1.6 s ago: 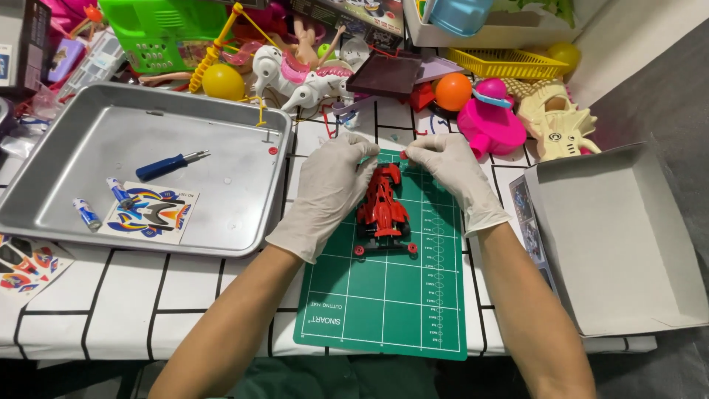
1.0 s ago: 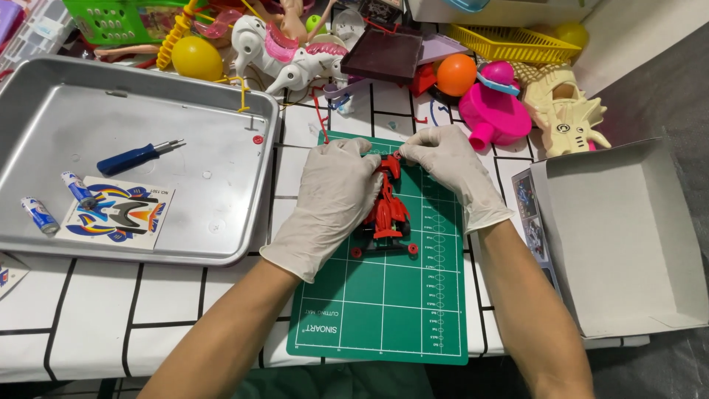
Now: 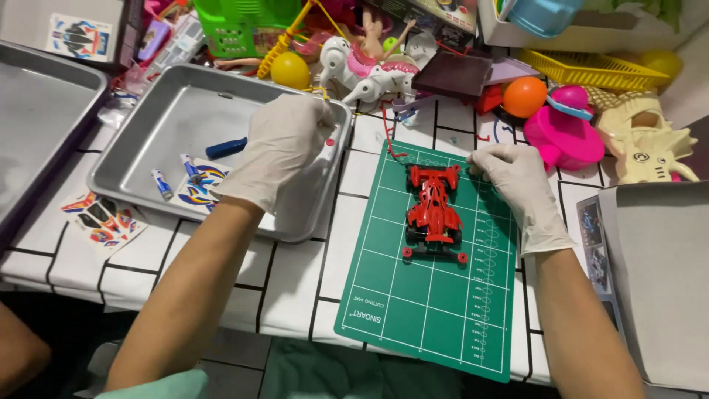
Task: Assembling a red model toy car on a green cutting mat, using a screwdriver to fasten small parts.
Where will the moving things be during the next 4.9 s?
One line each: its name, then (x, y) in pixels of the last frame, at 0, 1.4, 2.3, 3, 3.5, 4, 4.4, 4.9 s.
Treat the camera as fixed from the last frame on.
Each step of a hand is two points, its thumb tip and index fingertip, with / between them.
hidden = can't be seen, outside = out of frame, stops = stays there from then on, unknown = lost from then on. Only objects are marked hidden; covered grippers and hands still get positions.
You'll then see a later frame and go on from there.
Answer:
small red guide roller: (330, 142) (403, 160) (408, 163) stops
left hand: (321, 130)/(332, 127) (400, 156)/(408, 148) (405, 159)/(413, 155) (401, 157)/(411, 151) (324, 105)/(320, 101) (270, 108)/(276, 101) (272, 105)/(279, 106) (265, 99)/(265, 92)

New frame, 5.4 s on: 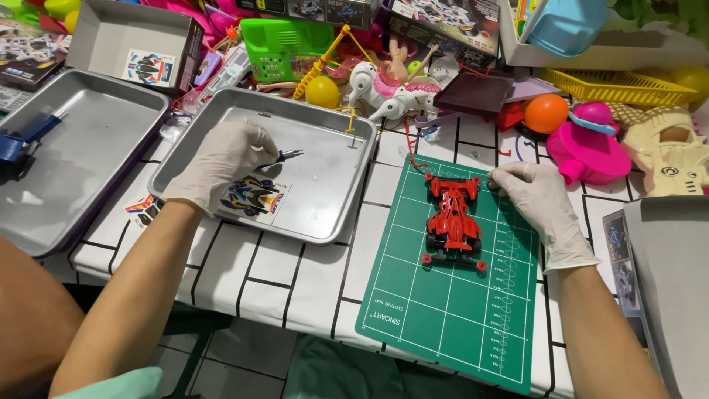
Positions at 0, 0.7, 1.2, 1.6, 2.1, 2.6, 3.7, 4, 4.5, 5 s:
blue-handled screwdriver: (275, 160) (392, 146) (526, 131) (525, 157) (513, 163) (507, 163) (493, 165) (491, 169) (532, 151) (544, 144)
left hand: (272, 159)/(277, 151) (405, 152)/(408, 133) (510, 158)/(513, 143) (457, 162)/(457, 152) (435, 162)/(445, 153) (435, 171)/(447, 158) (448, 162)/(454, 160) (454, 166)/(453, 150) (451, 149)/(453, 126) (470, 216)/(465, 172)
right hand: (491, 177)/(487, 175) (509, 160)/(500, 145) (509, 158)/(507, 130) (527, 173)/(513, 151) (502, 185)/(520, 165) (497, 193)/(515, 173) (489, 183)/(490, 171) (485, 180)/(487, 170) (521, 161)/(540, 134) (533, 146)/(566, 122)

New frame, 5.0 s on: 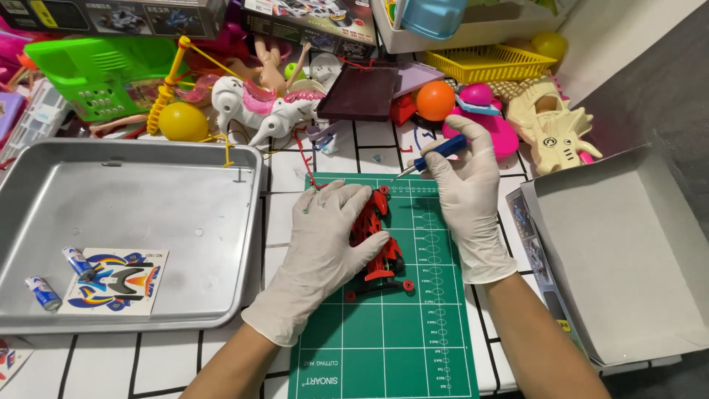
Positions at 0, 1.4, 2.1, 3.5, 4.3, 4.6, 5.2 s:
blue-handled screwdriver: (436, 154) (402, 169) (392, 173) (395, 176) (391, 183) stops
left hand: (386, 236)/(369, 189) (377, 226)/(369, 196) stops
right hand: (428, 150)/(453, 119) (397, 170)/(402, 135) (393, 168)/(393, 144) (397, 178)/(398, 154) (394, 181)/(386, 161) (396, 184)/(385, 164) (385, 190)/(378, 157)

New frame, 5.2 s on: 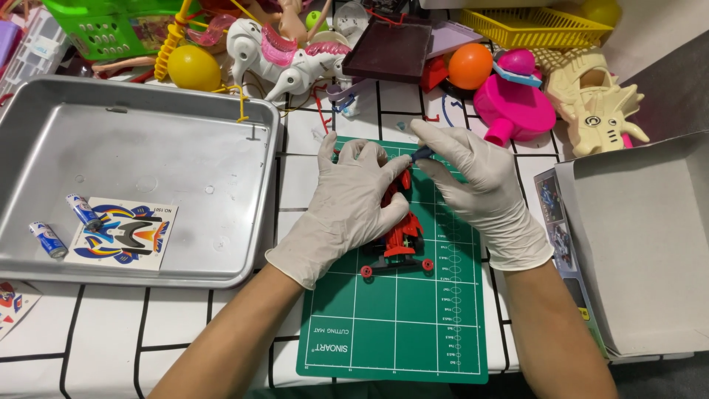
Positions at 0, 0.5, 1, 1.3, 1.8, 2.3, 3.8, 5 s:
blue-handled screwdriver: (422, 154) (436, 139) (469, 121) (467, 124) (483, 112) (495, 107) (457, 158) (406, 127)
left hand: (397, 200)/(406, 161) (398, 199)/(401, 160) (262, 126)/(272, 131) (264, 104)/(251, 68) (259, 110)/(261, 99) (312, 121)/(308, 121) (403, 180)/(400, 182) (339, 178)/(352, 161)
right hand: (415, 159)/(414, 122) (427, 147)/(440, 97) (453, 135)/(493, 72) (452, 135)/(490, 74) (465, 125)/(513, 63) (472, 121)/(529, 51) (439, 175)/(473, 110) (397, 141)/(418, 83)

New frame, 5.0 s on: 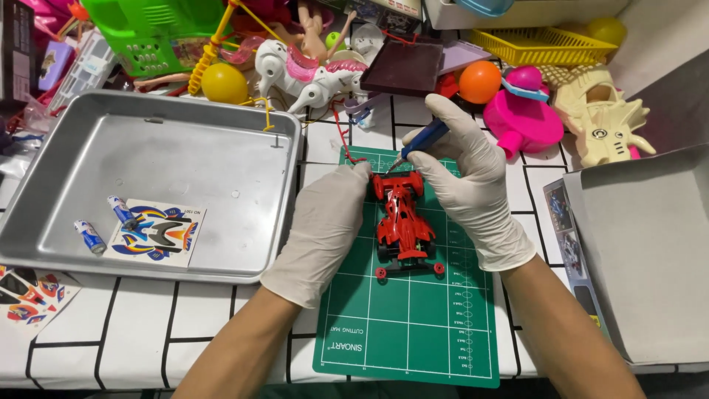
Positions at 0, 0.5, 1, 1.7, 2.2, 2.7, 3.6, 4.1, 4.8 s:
blue-handled screwdriver: (421, 140) (383, 149) (373, 155) (371, 157) (367, 160) stops
right hand: (412, 153)/(432, 100) (383, 158)/(383, 119) (372, 163)/(369, 124) (371, 162)/(367, 127) (372, 164)/(360, 130) (378, 156)/(363, 129) (377, 150)/(362, 133) (371, 157)/(367, 137) (372, 162)/(362, 140)

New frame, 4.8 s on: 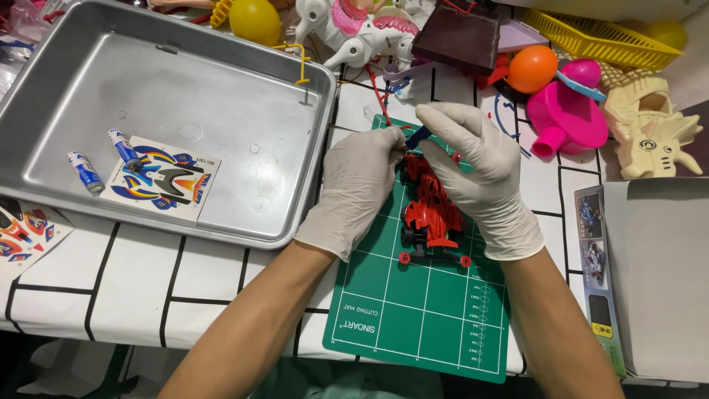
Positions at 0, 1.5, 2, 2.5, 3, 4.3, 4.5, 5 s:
red model toy car: (432, 207) (426, 216) (425, 219) (421, 224) (419, 224) (414, 227) stops
right hand: (422, 136)/(421, 109) (426, 139)/(417, 115) (423, 140)/(414, 118) (411, 149)/(394, 135) (412, 149)/(395, 135) (419, 149)/(399, 131) (417, 151)/(400, 136) (427, 151)/(389, 140)

